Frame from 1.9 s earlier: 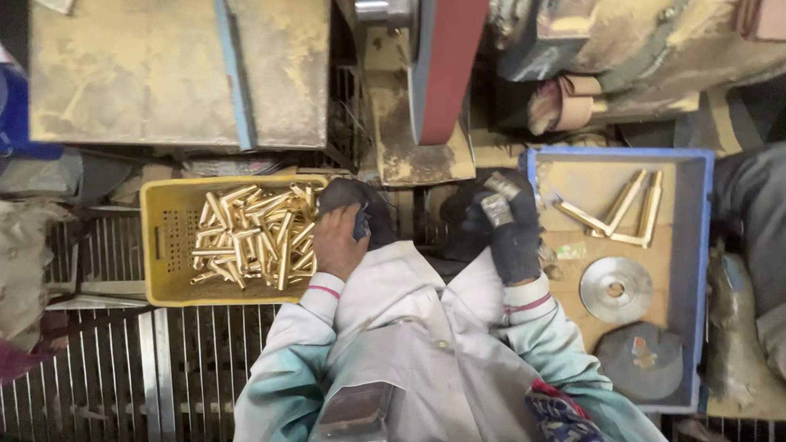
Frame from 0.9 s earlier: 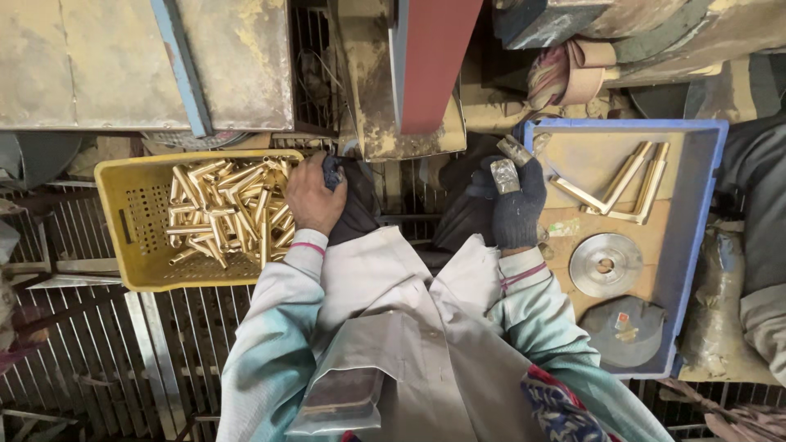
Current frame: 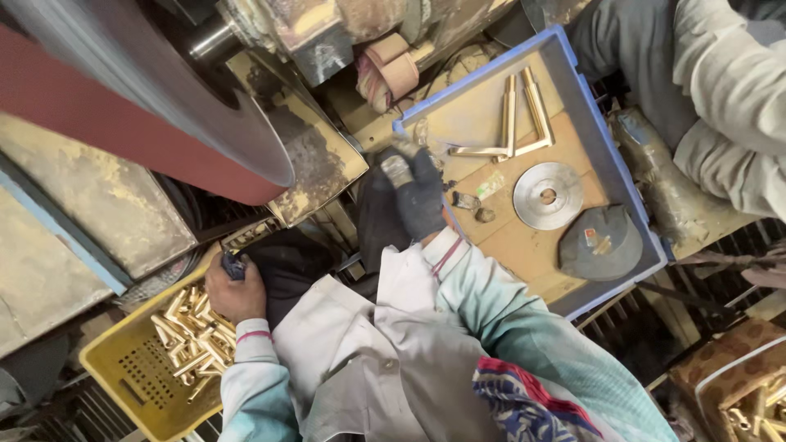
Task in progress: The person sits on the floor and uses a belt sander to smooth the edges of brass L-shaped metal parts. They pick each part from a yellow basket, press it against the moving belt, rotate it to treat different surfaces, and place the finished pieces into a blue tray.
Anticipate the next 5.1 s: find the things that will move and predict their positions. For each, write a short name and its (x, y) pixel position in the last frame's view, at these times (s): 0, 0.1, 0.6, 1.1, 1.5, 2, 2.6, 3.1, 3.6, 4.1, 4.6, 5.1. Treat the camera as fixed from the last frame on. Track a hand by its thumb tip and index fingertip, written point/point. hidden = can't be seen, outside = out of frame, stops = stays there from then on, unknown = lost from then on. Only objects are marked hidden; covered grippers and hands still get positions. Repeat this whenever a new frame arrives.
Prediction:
large L-shaped brass part: (507, 138) (507, 138) (512, 119) (494, 142) (448, 216) (345, 291) (332, 266) (324, 274) (326, 279) (322, 269) (340, 283) (326, 265)
left hand: (246, 250)/(219, 245) (245, 250)/(217, 245) (246, 246)/(219, 239) (251, 241)/(219, 234) (333, 269)/(335, 260) (293, 301)/(299, 290) (359, 332)/(321, 328) (357, 328)/(314, 332) (360, 328)/(317, 336) (354, 331)/(310, 334) (305, 303)/(305, 288) (294, 277)/(299, 268)
right hand: (402, 154)/(403, 137) (422, 146)/(435, 125) (475, 143)/(473, 136) (493, 141)/(492, 141) (477, 197)/(463, 173) (366, 292)/(344, 253) (346, 276)/(325, 250) (334, 281)/(317, 247) (334, 278)/(313, 242) (350, 270)/(323, 243) (352, 278)/(335, 264) (325, 261)/(316, 246)

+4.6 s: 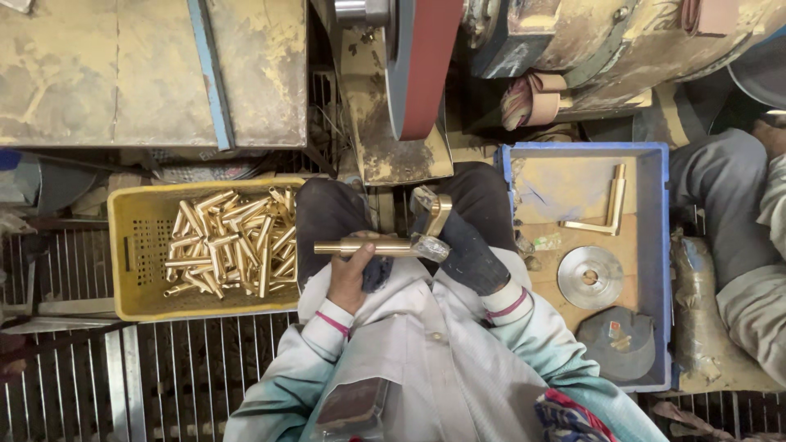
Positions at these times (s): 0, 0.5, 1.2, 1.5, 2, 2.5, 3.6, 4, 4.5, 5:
large L-shaped brass part: (403, 247) (399, 225) (400, 202) (397, 202) (395, 216) (389, 206) (397, 213) (395, 215) (391, 198) (403, 217)
left hand: (371, 244)/(372, 235) (372, 219)/(375, 216) (374, 197)/(380, 196) (371, 196)/(377, 197) (369, 209)/(374, 216) (363, 193)/(370, 204) (377, 209)/(385, 212) (376, 207)/(382, 210) (377, 185)/(383, 188) (380, 221)/(380, 208)
right hand: (425, 243)/(419, 224) (413, 217)/(411, 201) (409, 187)/(411, 181) (408, 188)/(411, 182) (404, 198)/(405, 181) (404, 185)/(403, 193) (408, 196)/(407, 187) (409, 185)/(404, 184) (411, 172)/(407, 178) (425, 228)/(422, 193)

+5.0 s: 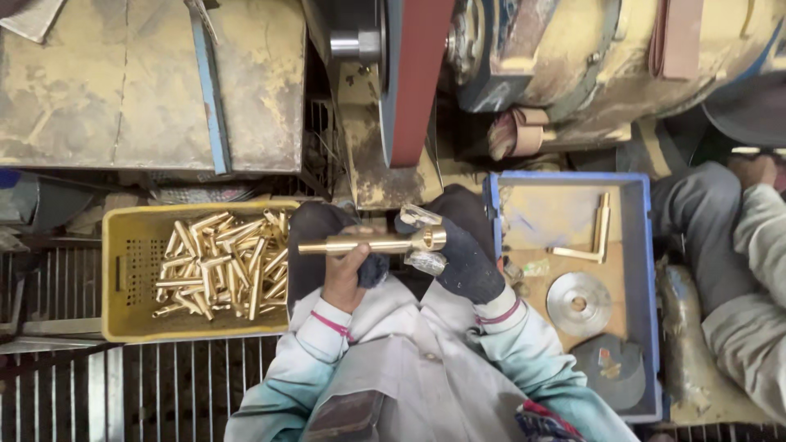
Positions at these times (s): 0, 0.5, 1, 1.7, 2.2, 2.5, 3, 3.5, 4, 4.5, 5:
large L-shaped brass part: (391, 244) (376, 253) (383, 266) (387, 247) (387, 240) (382, 227) (392, 266) (387, 232) (384, 219) (379, 203) (375, 197)
left hand: (368, 247)/(369, 234) (356, 258)/(354, 236) (359, 270)/(357, 249) (366, 243)/(367, 237) (369, 231)/(370, 230) (369, 215)/(370, 214) (370, 265)/(375, 257) (366, 227)/(368, 227) (365, 212)/(367, 213) (365, 194)/(368, 193) (363, 185)/(368, 188)
right hand: (412, 256)/(409, 221) (408, 285)/(406, 245) (412, 298)/(409, 258) (402, 237)/(400, 227) (397, 215)/(395, 207) (405, 223)/(396, 200) (413, 228)/(404, 214) (410, 212)/(401, 205) (394, 220)/(399, 189) (412, 188)/(394, 196) (396, 186)/(390, 190)

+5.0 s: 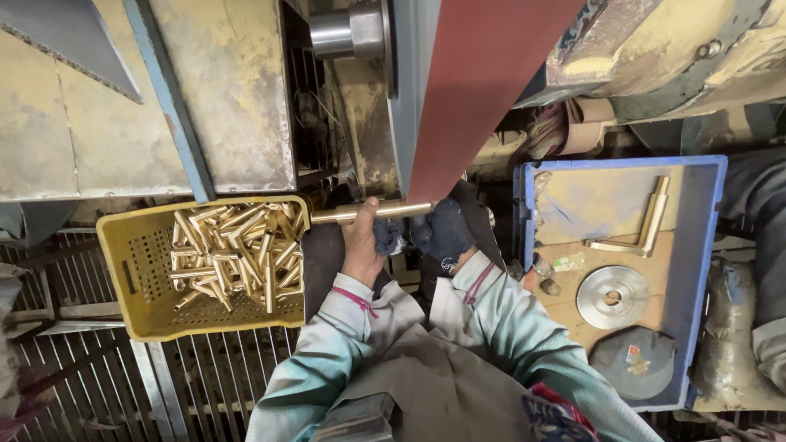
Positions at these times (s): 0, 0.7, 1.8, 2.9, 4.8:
large L-shaped brass part: (388, 210) (386, 200) (415, 385) (402, 244) (441, 286)
left hand: (374, 197)/(379, 195) (370, 179)/(378, 180) (389, 423)/(384, 384) (384, 240)/(384, 236) (426, 339)/(434, 325)
right hand: (413, 198)/(405, 203) (406, 215)/(404, 215) (436, 356)/(420, 312) (420, 233)/(414, 209) (514, 290)/(497, 273)

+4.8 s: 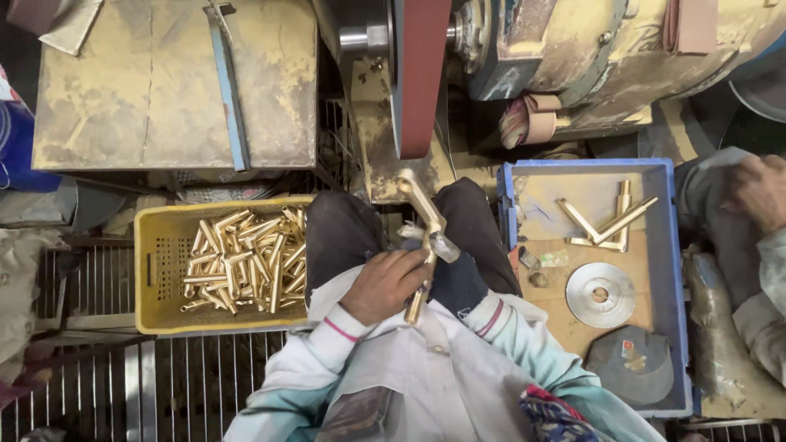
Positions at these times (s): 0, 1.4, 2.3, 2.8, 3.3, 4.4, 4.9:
large L-shaped brass part: (431, 233) (420, 209) (418, 183) (421, 185) (428, 177) (420, 209) (406, 245)
left hand: (418, 285)/(424, 265) (380, 226)/(374, 212) (394, 196)/(382, 188) (364, 167)/(371, 169) (367, 146)/(381, 161) (373, 208)/(372, 198) (345, 261)/(326, 227)
right hand: (493, 235)/(479, 224) (418, 227)/(418, 197) (412, 196)/(411, 174) (413, 202)/(421, 192) (407, 191)/(410, 180) (379, 203)/(379, 189) (423, 249)/(421, 222)

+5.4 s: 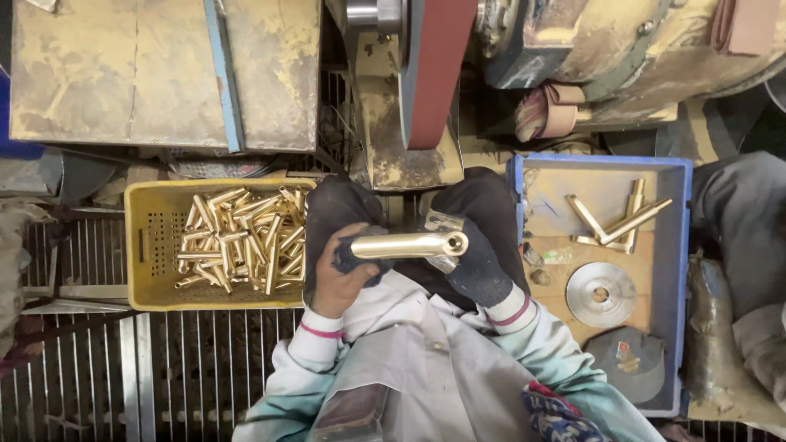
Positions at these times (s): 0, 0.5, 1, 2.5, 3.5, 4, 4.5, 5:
large L-shaped brass part: (415, 244) (431, 186) (432, 172) (439, 229) (464, 176) (447, 174) (464, 173) (441, 170)
left hand: (376, 270)/(363, 230) (384, 196)/(378, 178) (382, 167)/(381, 162) (394, 234)/(388, 193) (429, 157)/(435, 151) (405, 155)/(413, 157) (424, 156)/(429, 157) (399, 151)/(402, 153)
right hand: (426, 255)/(431, 221) (431, 206)/(436, 182) (426, 185)/(429, 168) (447, 243)/(469, 209) (458, 198)/(481, 176) (441, 191)/(456, 171) (445, 181)/(464, 159) (440, 190)/(448, 179)

